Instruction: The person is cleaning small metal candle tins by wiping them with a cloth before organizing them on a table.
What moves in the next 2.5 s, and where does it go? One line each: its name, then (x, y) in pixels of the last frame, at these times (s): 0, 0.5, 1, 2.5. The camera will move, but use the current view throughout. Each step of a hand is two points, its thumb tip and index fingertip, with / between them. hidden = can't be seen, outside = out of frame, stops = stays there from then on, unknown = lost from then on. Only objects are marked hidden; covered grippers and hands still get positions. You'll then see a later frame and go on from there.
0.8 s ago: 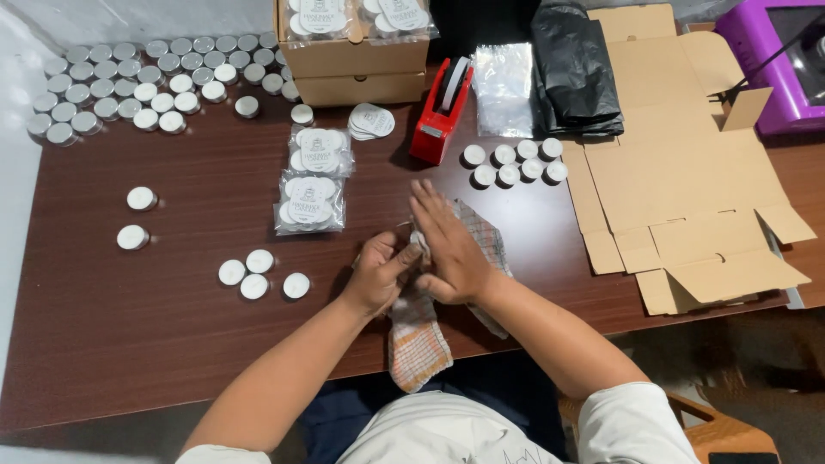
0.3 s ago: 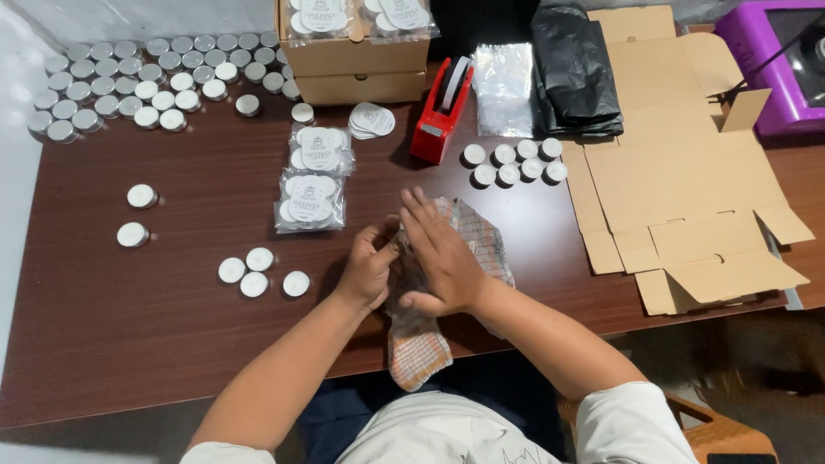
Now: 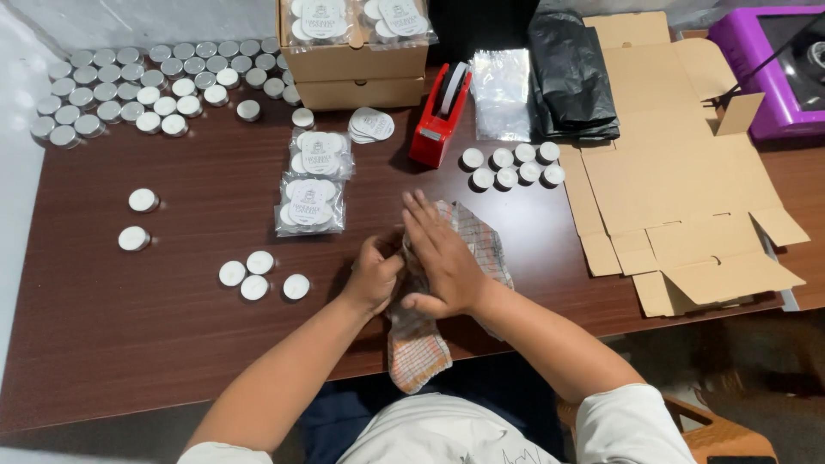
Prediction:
small metal candle tin: (418, 241) (418, 239) hidden (558, 194)
checkered cloth: (425, 289) (424, 299) (423, 288) (448, 278)
left hand: (424, 242)/(427, 234) (423, 243)/(426, 232) (421, 243)/(423, 241) (436, 268)/(432, 236)
right hand: (401, 307)/(401, 210) (412, 282)/(414, 193) (404, 309)/(404, 213) (551, 204)/(567, 190)

